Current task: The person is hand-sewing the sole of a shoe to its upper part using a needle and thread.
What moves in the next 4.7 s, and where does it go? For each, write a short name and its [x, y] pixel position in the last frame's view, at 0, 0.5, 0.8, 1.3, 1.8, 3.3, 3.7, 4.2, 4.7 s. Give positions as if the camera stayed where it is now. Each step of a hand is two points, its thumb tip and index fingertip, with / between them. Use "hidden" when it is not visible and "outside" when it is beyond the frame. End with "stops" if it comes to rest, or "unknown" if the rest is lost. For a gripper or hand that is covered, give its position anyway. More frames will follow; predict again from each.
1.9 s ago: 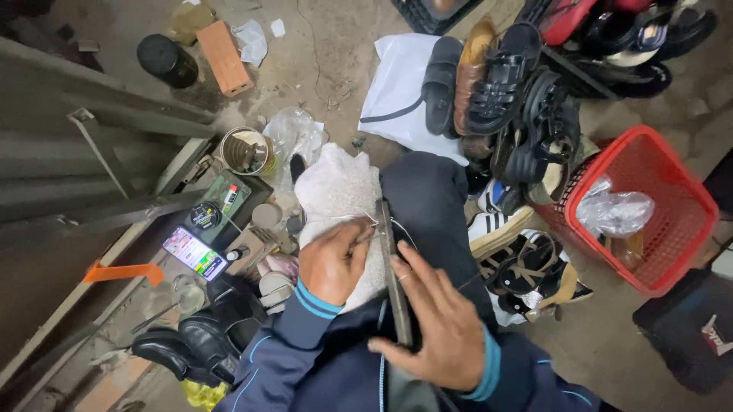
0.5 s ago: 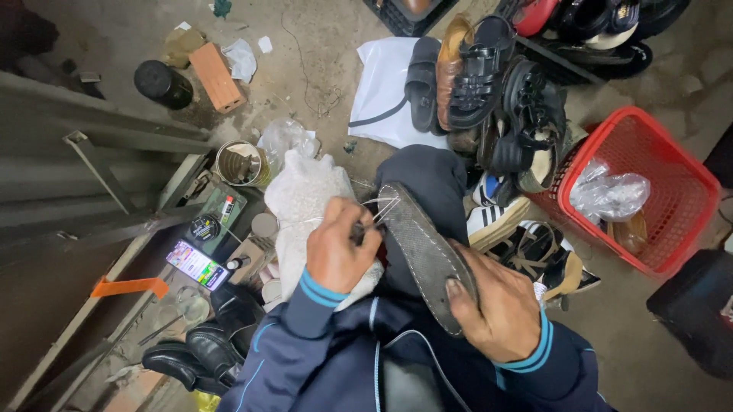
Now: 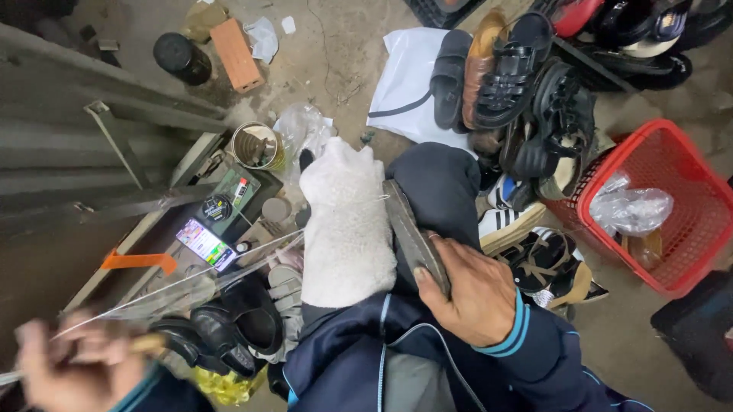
dark gray shoe sole: [415, 243] [390, 251] [390, 251] [398, 247] [455, 243] [441, 247] [391, 258] stops
wooden-handled stitching awl: [147, 343] [265, 259] [362, 225] [374, 236] [370, 204] [401, 204] [374, 201] stops
white sewing thread: [229, 263] [416, 205] [401, 209] [393, 234] [399, 195] [441, 216] [443, 228] [398, 212] [396, 205]
left hand: [45, 328]/[78, 346] [275, 240]/[272, 223] [356, 214]/[362, 200] [375, 217]/[372, 221] [358, 229]/[369, 208] [383, 208]/[405, 195] [357, 210]/[368, 203] [370, 202]/[376, 203] [370, 200]/[372, 204]
right hand: [420, 275]/[425, 236] [555, 230]/[539, 260] [387, 338]/[416, 234] [397, 323]/[423, 271] [508, 270]/[496, 256] [449, 301]/[445, 228] [503, 213]/[516, 222] [414, 220]/[408, 216] [407, 215]/[398, 190]

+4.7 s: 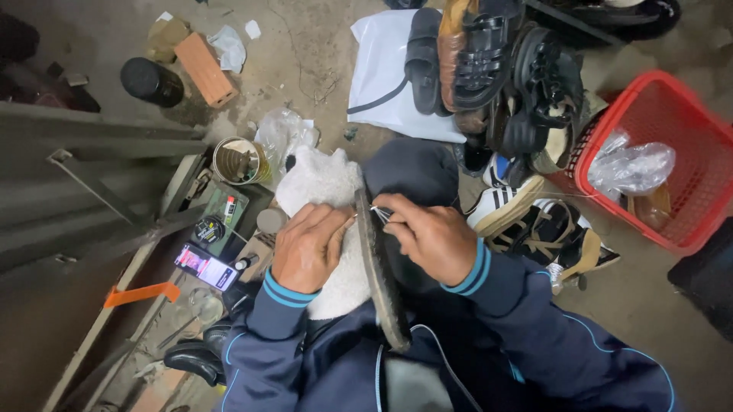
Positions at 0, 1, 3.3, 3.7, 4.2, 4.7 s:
dark gray shoe sole: [379, 269] [376, 270] [402, 253] [380, 264] [392, 253] [404, 254]
wooden-handled stitching awl: [353, 215] [296, 255] hidden [337, 244] [360, 254] [372, 254]
white sewing thread: [381, 214] [383, 223] [233, 280] [439, 215] [321, 239] [321, 239]
left hand: [350, 216]/[354, 219] [323, 249]/[292, 272] outside/[68, 384] [338, 228]/[329, 204] [358, 236]/[364, 217] [375, 231]/[377, 219]
right hand: [393, 225]/[379, 200] [411, 236]/[403, 240] [400, 298]/[424, 268] [590, 210]/[553, 226] [409, 344]/[421, 240] [407, 312]/[422, 240]

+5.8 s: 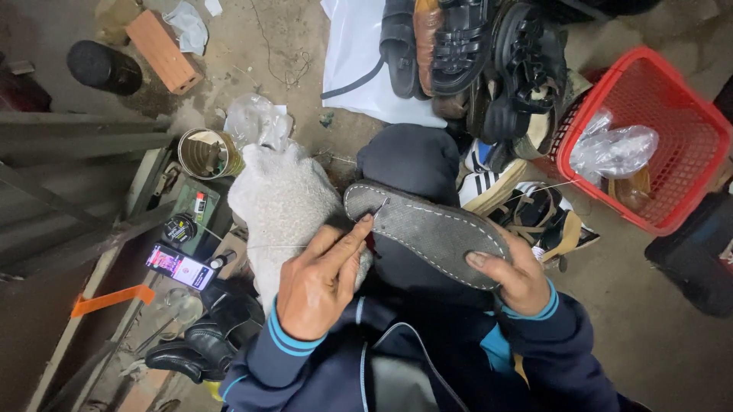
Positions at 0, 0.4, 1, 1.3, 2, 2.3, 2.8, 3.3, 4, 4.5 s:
dark gray shoe sole: [428, 232] [419, 245] [358, 271] [357, 275] [356, 272] [358, 268] [344, 273] [344, 273] [381, 248] [392, 243]
wooden-handled stitching awl: [373, 217] [364, 216] [335, 217] [334, 221] [332, 220] [325, 219] [256, 273] [284, 258] [329, 287] [331, 229]
white sewing thread: [292, 246] [292, 246] [292, 246] [384, 210] [360, 208] [362, 205] [356, 215] [326, 209] [352, 216] [354, 196]
left hand: [354, 248]/[367, 217] [336, 235]/[357, 213] [313, 231]/[328, 218] [327, 231]/[326, 228] [330, 222]/[327, 232] [332, 223]/[324, 230] [291, 270]/[256, 286] [308, 246]/[299, 234] [346, 262]/[337, 279] [347, 222]/[348, 215]
right hand: [474, 258]/[455, 232] [437, 292]/[431, 230] [388, 322]/[392, 255] [403, 215]/[407, 184] [370, 224]/[356, 206] [380, 217]/[371, 176] [374, 242]/[363, 212] [328, 382]/[342, 303] [399, 274]/[396, 239] [414, 262]/[424, 269]

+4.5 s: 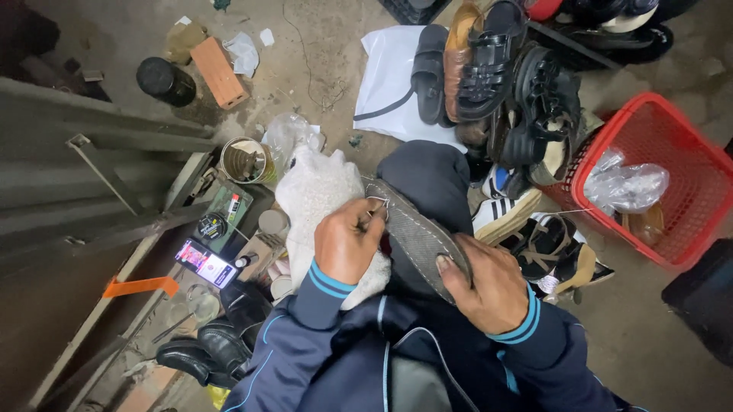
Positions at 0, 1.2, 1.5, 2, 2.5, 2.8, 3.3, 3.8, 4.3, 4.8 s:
dark gray shoe sole: [420, 238] [384, 252] [384, 252] [403, 245] [449, 233] [451, 234] [451, 234] [420, 244] [376, 261] [379, 260]
wooden-handled stitching awl: [364, 223] [345, 235] [356, 248] [373, 245] [396, 209] [413, 208] [411, 208] [389, 209] [363, 208] [364, 213]
white sewing thread: [380, 206] [444, 214] [404, 226] [355, 224] [355, 224] [355, 224] [355, 224] [355, 224] [418, 220] [378, 236]
left hand: [379, 218]/[381, 212] [348, 231]/[349, 216] [357, 234]/[365, 223] [372, 229]/[380, 214] [382, 236]/[390, 210] [397, 237]/[408, 212] [393, 236]/[407, 212] [362, 223]/[387, 206] [348, 219]/[358, 211] [362, 215]/[361, 220]
right hand: [442, 253]/[449, 265] [514, 227]/[503, 246] [402, 335]/[406, 248] [411, 316]/[423, 259] [490, 256]/[482, 239] [495, 255]/[482, 236] [491, 260]/[479, 243] [432, 295]/[432, 230] [483, 197]/[493, 197] [413, 238]/[404, 241]

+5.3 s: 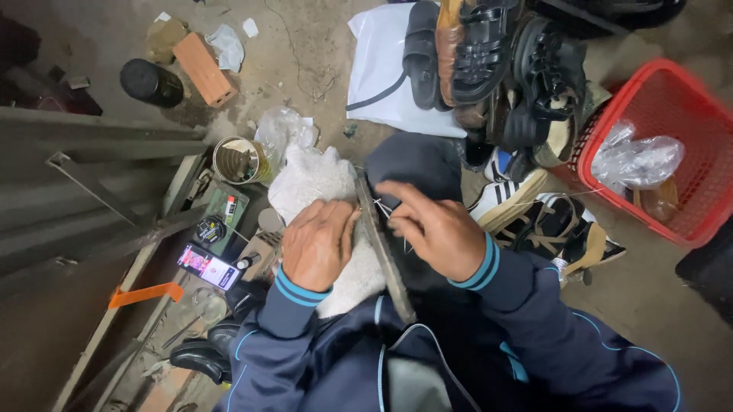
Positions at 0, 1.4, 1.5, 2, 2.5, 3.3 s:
dark gray shoe sole: [384, 247] [383, 247] [391, 242] [409, 234] [429, 235] [427, 231]
wooden-handled stitching awl: [357, 209] [334, 253] [337, 255] [321, 237] [372, 245] [333, 219]
white sewing thread: [384, 209] [366, 210] [376, 215] [368, 203] [390, 207] [385, 194]
left hand: [360, 211]/[350, 224] [353, 248]/[352, 248] [356, 251]/[351, 257] [340, 222]/[333, 231] [371, 240]/[377, 240] [354, 204]/[350, 210]
right hand: [399, 219]/[382, 189] [381, 287]/[394, 228] [400, 275]/[408, 221] [430, 255]/[455, 279] [465, 249]/[491, 278] [464, 250]/[485, 278]

